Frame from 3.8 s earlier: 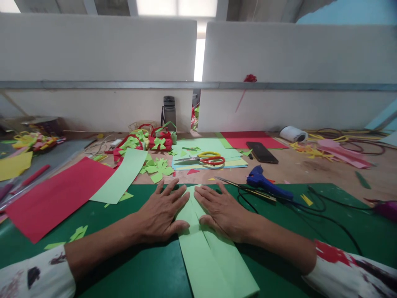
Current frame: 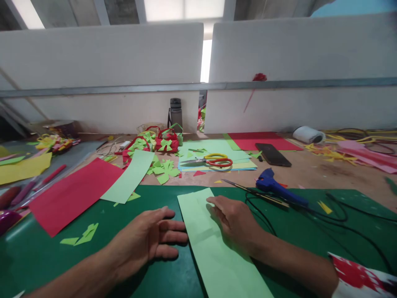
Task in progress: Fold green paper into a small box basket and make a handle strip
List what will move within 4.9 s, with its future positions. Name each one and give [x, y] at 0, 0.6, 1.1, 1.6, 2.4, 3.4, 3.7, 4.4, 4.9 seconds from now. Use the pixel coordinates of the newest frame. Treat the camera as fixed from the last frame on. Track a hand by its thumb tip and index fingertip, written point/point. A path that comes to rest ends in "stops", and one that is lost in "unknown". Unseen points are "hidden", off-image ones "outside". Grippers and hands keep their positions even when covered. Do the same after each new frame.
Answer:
folded light green paper sheet: [214, 247] [214, 239] [212, 248] [209, 237] [208, 233] [211, 232] [211, 235] [209, 236] [209, 232]
left hand: [172, 206]/[175, 213] [201, 194]/[199, 199] [209, 204]/[206, 208] [203, 192]/[203, 192] [198, 186]/[200, 184] [202, 209]/[205, 208] [201, 215]/[206, 207] [197, 222]/[203, 213] [200, 224]/[201, 215]
right hand: [213, 208]/[206, 204] [220, 190]/[215, 178] [215, 193]/[225, 203] [216, 189]/[217, 174] [203, 220]/[213, 231] [207, 222]/[218, 230] [206, 225]/[219, 233] [202, 227]/[211, 239] [198, 217]/[202, 229]

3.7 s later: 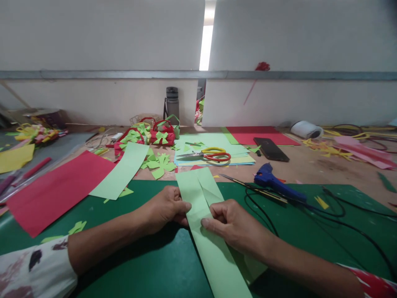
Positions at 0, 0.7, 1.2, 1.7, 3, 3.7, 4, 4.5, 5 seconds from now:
folded light green paper sheet: [208, 233] [207, 235] [206, 231] [206, 233] [213, 232] [214, 231] [211, 238] [211, 240] [209, 242]
left hand: [199, 213]/[203, 204] [194, 220]/[200, 210] [197, 222]/[198, 213] [203, 200]/[193, 209] [201, 205]/[199, 211] [201, 197]/[198, 212] [205, 205]/[194, 210] [201, 201]/[193, 207] [202, 200]/[193, 208]
right hand: [203, 223]/[217, 231] [199, 226]/[209, 238] [195, 215]/[199, 228] [191, 213]/[198, 232] [199, 207]/[206, 220] [196, 208]/[212, 222] [195, 212]/[206, 227] [192, 212]/[201, 226] [195, 222]/[194, 232]

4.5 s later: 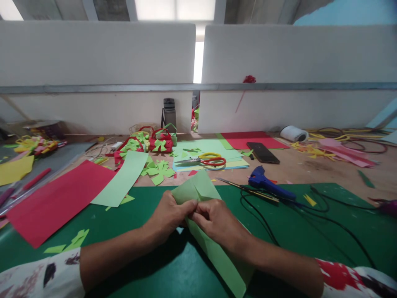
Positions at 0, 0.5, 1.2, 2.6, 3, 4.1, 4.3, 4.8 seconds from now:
folded light green paper sheet: [210, 238] [208, 241] [216, 238] [209, 237] [208, 235] [200, 232] [202, 232] [203, 235]
left hand: [200, 202]/[192, 209] [201, 201]/[192, 209] [205, 204]/[209, 195] [201, 202]/[204, 184] [202, 199]/[202, 182] [196, 194]/[194, 190] [195, 194]/[192, 191] [196, 194]/[192, 194]
right hand: [192, 214]/[201, 227] [194, 223]/[194, 233] [203, 200]/[204, 166] [207, 193]/[208, 172] [205, 192]/[208, 172] [212, 211]/[198, 194] [217, 214]/[199, 199] [204, 209]/[204, 210]

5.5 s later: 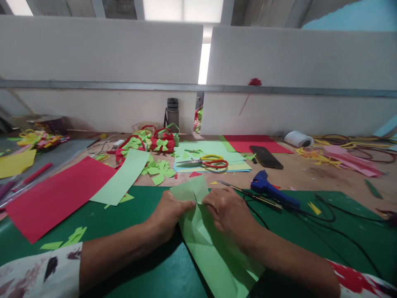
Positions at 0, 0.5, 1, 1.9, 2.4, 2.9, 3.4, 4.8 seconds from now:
folded light green paper sheet: [212, 238] [212, 238] [214, 239] [210, 244] [199, 238] [195, 238] [192, 236] [201, 236]
left hand: [198, 205]/[198, 198] [199, 206]/[200, 198] [202, 205]/[201, 197] [205, 201]/[200, 192] [203, 199]/[201, 186] [203, 201]/[202, 188] [202, 202]/[203, 191] [207, 211]/[210, 192]
right hand: [210, 205]/[205, 211] [209, 205]/[205, 212] [205, 203]/[207, 211] [214, 210]/[211, 214] [215, 197]/[223, 207] [218, 218]/[202, 194] [220, 237]/[203, 196] [218, 208]/[205, 193]

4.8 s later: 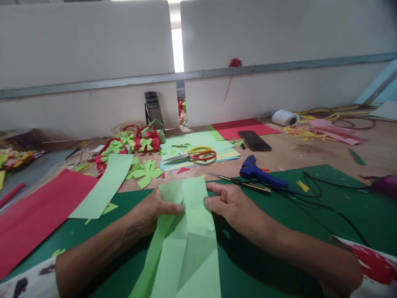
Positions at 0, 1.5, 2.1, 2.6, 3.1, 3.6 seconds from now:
folded light green paper sheet: [185, 238] [180, 241] [177, 245] [191, 243] [180, 244] [183, 238]
left hand: [189, 211]/[195, 188] [186, 200]/[182, 188] [181, 197]/[180, 191] [178, 196]/[170, 168] [166, 204]/[168, 217] [156, 200]/[171, 210]
right hand: [201, 204]/[189, 190] [209, 223]/[190, 189] [206, 206]/[188, 214] [201, 214]/[202, 219] [202, 213]/[198, 219] [197, 208]/[195, 214]

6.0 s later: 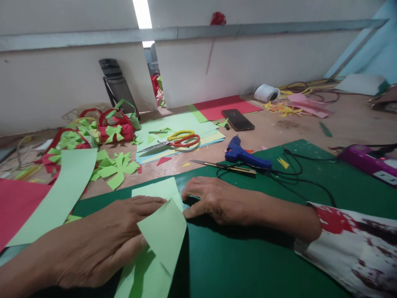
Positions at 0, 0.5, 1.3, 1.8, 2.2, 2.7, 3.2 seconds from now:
left hand: [142, 233]/[174, 213] [143, 240]/[174, 214] [158, 248]/[163, 240] [159, 248]/[163, 238] [160, 249]/[168, 236] [161, 248]/[166, 239] [160, 251]/[164, 243]
right hand: [203, 206]/[186, 220] [210, 213]/[196, 230] [181, 198]/[152, 180] [186, 199]/[160, 194] [183, 194]/[163, 194] [184, 194]/[163, 193] [178, 195]/[161, 189]

